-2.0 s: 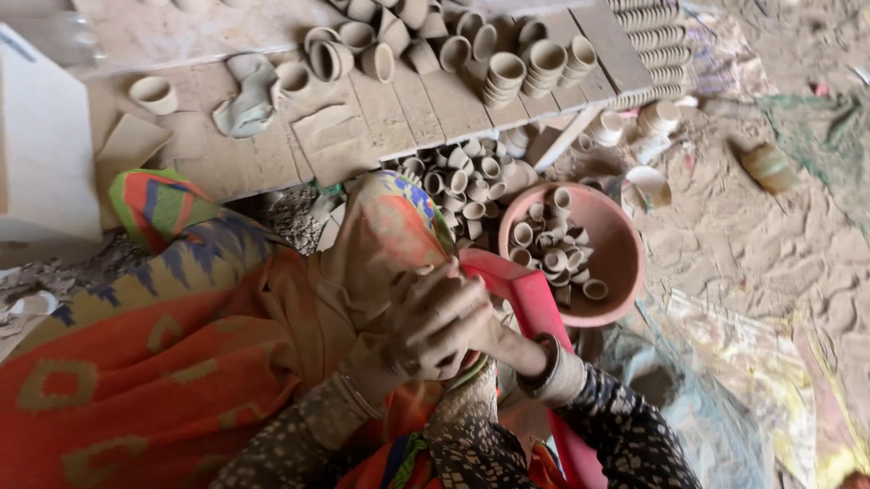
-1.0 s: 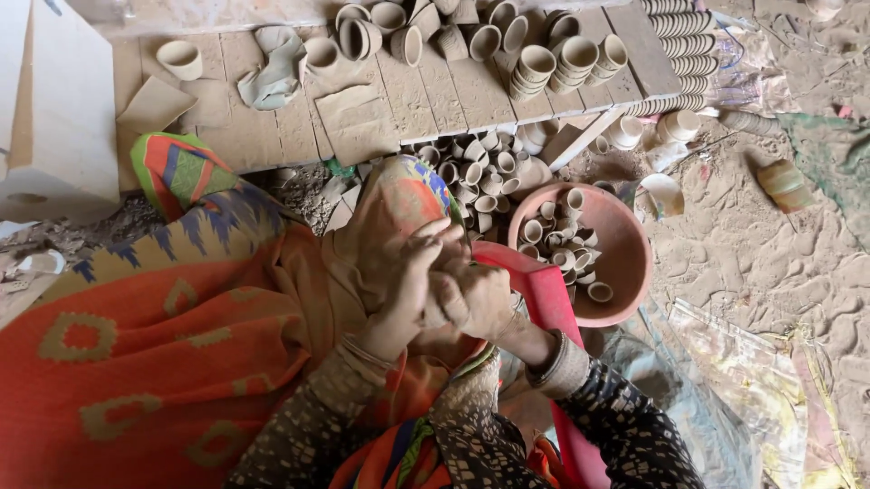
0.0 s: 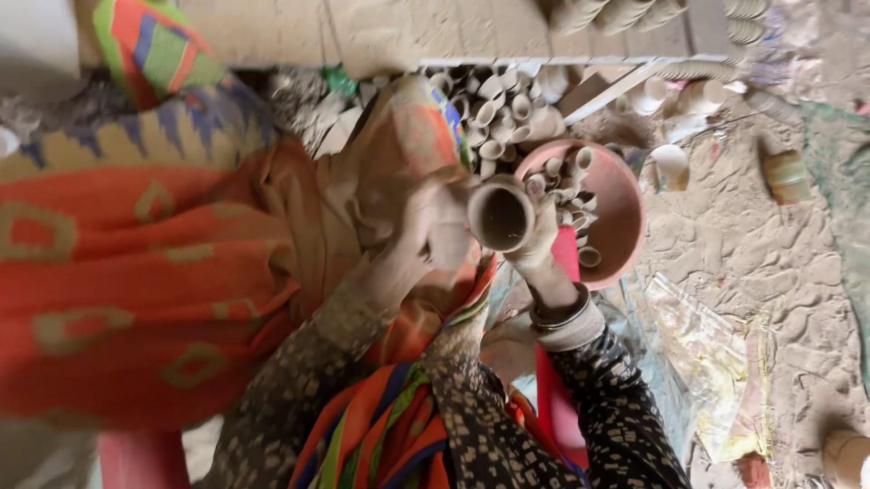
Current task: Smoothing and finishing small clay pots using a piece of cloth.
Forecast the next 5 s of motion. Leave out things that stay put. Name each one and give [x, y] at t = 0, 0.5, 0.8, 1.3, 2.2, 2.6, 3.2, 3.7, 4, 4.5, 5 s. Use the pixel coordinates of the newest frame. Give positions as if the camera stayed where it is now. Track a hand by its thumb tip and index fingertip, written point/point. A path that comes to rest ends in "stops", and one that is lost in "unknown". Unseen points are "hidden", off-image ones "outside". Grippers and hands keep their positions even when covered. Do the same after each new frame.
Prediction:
small clay pot: [500, 217] [514, 236] [507, 221] [516, 211] [483, 229] [486, 234] [478, 220] [474, 219] [487, 218] [487, 231] [495, 228]
pinkish-brown smoothing cloth: [449, 234] [388, 195] [403, 230] [385, 218] [416, 206] [423, 211] [443, 213] [444, 210] [448, 208] [400, 211] [434, 219]
left hand: [420, 187]/[439, 178] [479, 241]/[483, 171] [398, 211]/[398, 145] [406, 216]/[409, 169] [462, 248]/[455, 196] [498, 271]/[478, 207] [490, 264]/[475, 202] [478, 235]/[459, 176] [488, 249]/[464, 188] [417, 218]/[404, 159] [506, 272]/[504, 218]
right hand: [501, 208]/[474, 195] [479, 251]/[467, 225] [536, 188]/[473, 219] [542, 175]/[487, 204] [504, 200]/[467, 190] [494, 204]/[471, 198] [483, 203]/[471, 201] [473, 210]/[471, 210] [472, 213]/[477, 192] [480, 221]/[468, 205] [481, 214]/[478, 196]

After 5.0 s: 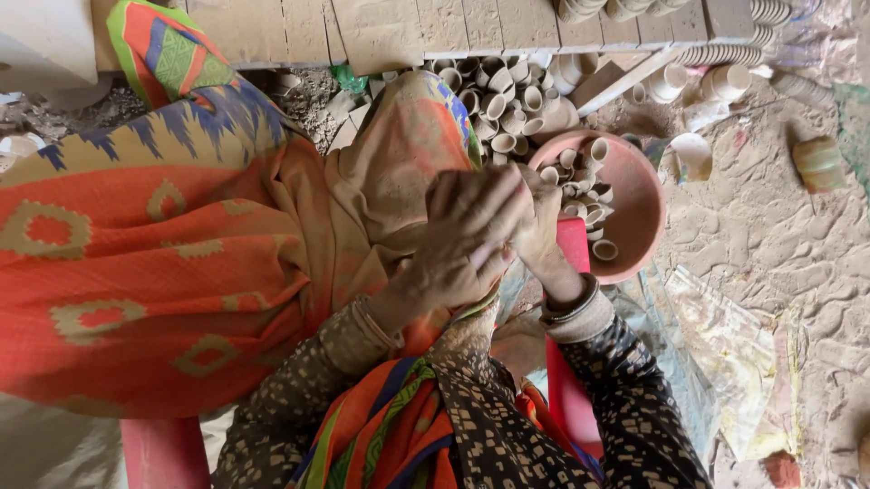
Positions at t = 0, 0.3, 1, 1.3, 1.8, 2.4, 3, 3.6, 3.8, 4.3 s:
small clay pot: [508, 211] [514, 210] [530, 205] [533, 194] [521, 207] [506, 225] [488, 206] [512, 219] [517, 217] [507, 219]
pinkish-brown smoothing cloth: [449, 194] [453, 204] [430, 198] [442, 200] [444, 200] [432, 192] [440, 218] [410, 175] [449, 204] [482, 234]
left hand: [516, 255]/[520, 199] [511, 231]/[499, 169] [445, 207]/[445, 144] [452, 223]/[451, 157] [455, 225]/[460, 162] [510, 238]/[493, 159] [520, 283]/[533, 228] [463, 225]/[459, 163] [495, 267]/[526, 229] [498, 250]/[508, 235]
right hand: [495, 197]/[493, 178] [481, 218]/[501, 181] [548, 178]/[497, 191] [564, 158]/[501, 172] [559, 162]/[497, 180] [524, 193]/[490, 181] [490, 197]/[498, 171] [493, 240]/[499, 194] [514, 202]/[492, 195] [508, 203]/[507, 186]

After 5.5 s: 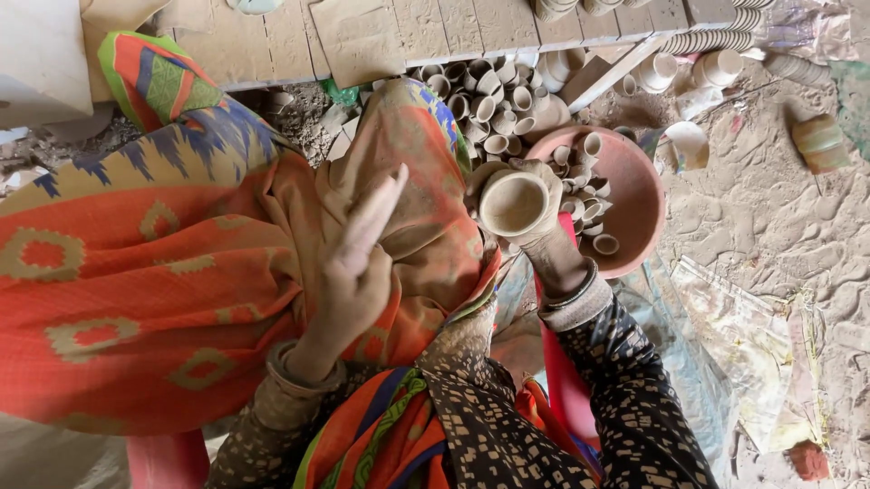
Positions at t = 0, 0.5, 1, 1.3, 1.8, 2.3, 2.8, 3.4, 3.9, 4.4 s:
small clay pot: [515, 204] [493, 208] [471, 206] [471, 218] [458, 232] [467, 242] [470, 236] [494, 208] [521, 199] [485, 216]
pinkish-brown smoothing cloth: [364, 224] [424, 211] [439, 217] [434, 210] [430, 225] [427, 236] [422, 234] [414, 207] [388, 198] [453, 237]
left hand: [377, 244]/[393, 187] [492, 247]/[497, 208] [475, 249]/[492, 213] [474, 253]/[488, 220] [461, 263]/[491, 241] [463, 268]/[482, 246] [470, 276]/[479, 239] [454, 240]/[469, 220] [424, 242]/[443, 196] [489, 261]/[496, 229]
right hand: [550, 188]/[477, 199] [506, 183]/[473, 183] [476, 190]/[457, 183] [466, 209]/[460, 195] [461, 215]/[462, 211] [474, 217]/[464, 212] [478, 208]/[457, 211] [494, 191]/[479, 179] [536, 153]/[483, 177] [495, 195]/[468, 196]

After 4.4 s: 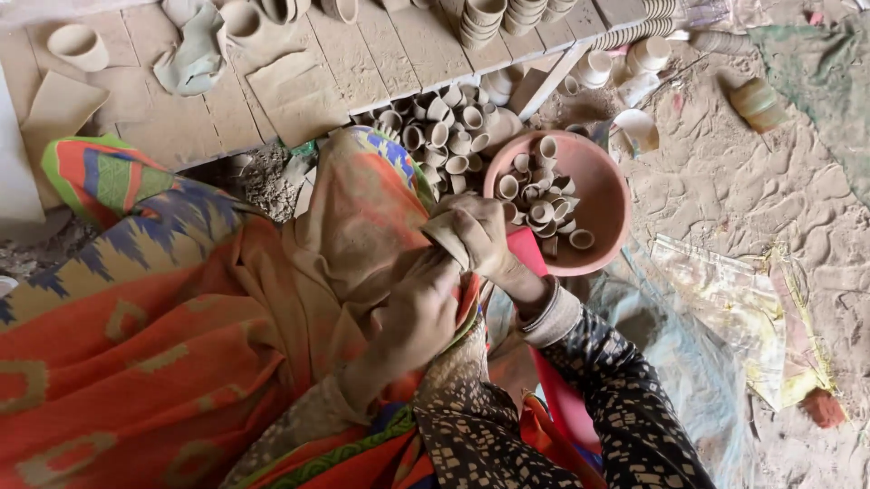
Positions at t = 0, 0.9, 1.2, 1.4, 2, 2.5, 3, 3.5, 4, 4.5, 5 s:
small clay pot: [449, 239] [446, 240] [443, 244] [445, 227] [442, 226] [444, 204] [457, 230] [456, 214] [487, 212] [473, 203] [489, 197]
pinkish-brown smoothing cloth: [421, 265] [412, 230] [406, 272] [425, 257] [388, 235] [428, 226] [424, 246] [437, 244] [353, 233] [362, 240] [375, 245]
left hand: [460, 282]/[462, 250] [423, 265]/[441, 240] [456, 290]/[456, 256] [448, 264]/[457, 240] [426, 262]/[433, 233] [446, 238]/[449, 237] [464, 251]/[466, 224] [450, 250]/[449, 232] [344, 235]/[357, 209] [344, 250]/[354, 221] [370, 247]/[378, 214]
right hand: [454, 219]/[430, 221] [445, 211]/[429, 218] [443, 211]/[430, 218] [460, 211]/[433, 211] [443, 205]/[428, 203] [450, 202]/[447, 181] [452, 198]/[438, 193] [448, 189]/[444, 172] [498, 194]/[452, 210] [502, 167]/[445, 190] [514, 165]/[455, 186]

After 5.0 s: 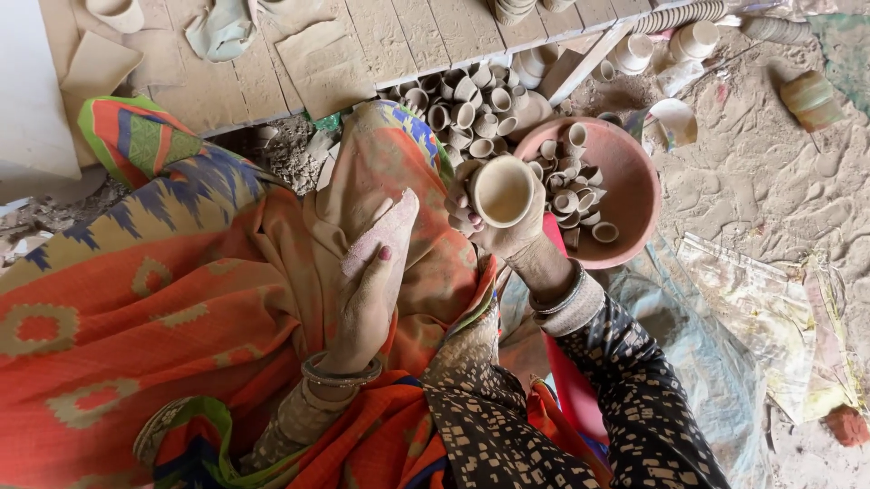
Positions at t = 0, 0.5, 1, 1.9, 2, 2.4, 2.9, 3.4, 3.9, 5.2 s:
small clay pot: [503, 192] [497, 188] [458, 225] [452, 232] [443, 233] [471, 219] [467, 238] [497, 202] [483, 222] [446, 247]
pinkish-brown smoothing cloth: [386, 238] [385, 231] [420, 236] [411, 230] [394, 222] [459, 256] [441, 247] [454, 229] [423, 246] [404, 238]
left hand: [381, 239]/[390, 206] [390, 244]/[396, 205] [469, 270]/[475, 229] [448, 272]/[452, 238] [441, 271]/[448, 239] [466, 269]/[477, 240] [469, 274]/[472, 237] [438, 236]/[445, 234] [435, 263]/[433, 208] [437, 279]/[453, 251]
right hand: [530, 159]/[469, 180] [526, 152]/[469, 165] [461, 207]/[436, 214] [455, 205]/[443, 212] [450, 202]/[435, 217] [474, 212]/[467, 198] [465, 220]/[453, 215] [495, 186]/[483, 174] [505, 186]/[469, 199] [448, 227]/[436, 226]

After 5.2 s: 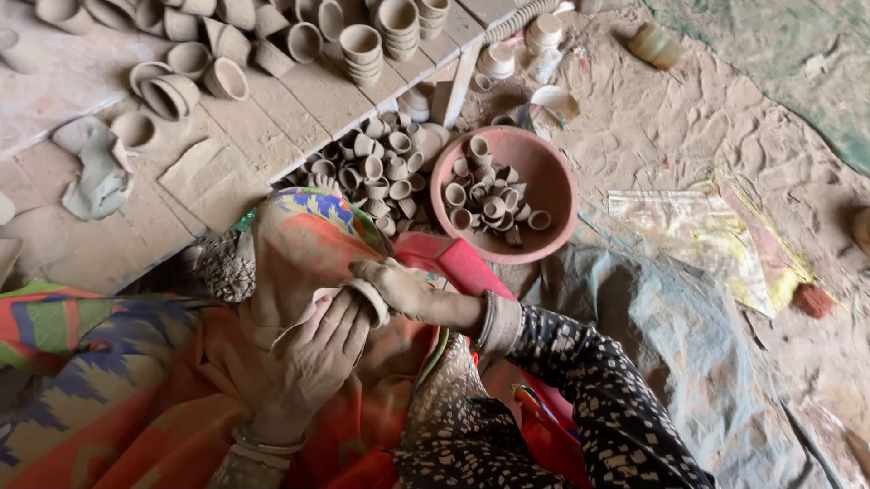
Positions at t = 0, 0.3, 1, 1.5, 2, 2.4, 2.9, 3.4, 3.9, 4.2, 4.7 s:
small clay pot: [367, 300] [377, 275] [353, 237] [351, 235] [415, 239] [409, 245] [408, 255] [404, 254] [405, 256] [393, 266] [393, 262]
pinkish-brown smoothing cloth: [313, 312] [360, 320] [330, 277] [310, 275] [251, 314] [296, 300] [341, 292] [345, 288] [343, 287] [323, 296] [323, 303]
left hand: [360, 337]/[364, 306] [370, 317]/[379, 300] [312, 247]/[320, 216] [291, 257]/[293, 232] [210, 319]/[214, 270] [289, 316]/[269, 275] [417, 294]/[395, 257] [414, 291]/[398, 258] [408, 291]/[396, 262] [379, 301]/[384, 283] [389, 313]/[377, 288]
right hand: [361, 281]/[351, 284] [372, 246]/[363, 254] [378, 250]/[362, 234] [374, 246]/[367, 223] [421, 207]/[378, 241] [413, 209]/[375, 236] [414, 218]/[380, 238] [403, 237]/[384, 245] [408, 238]/[392, 239] [379, 264]/[378, 248] [392, 228]/[360, 252]

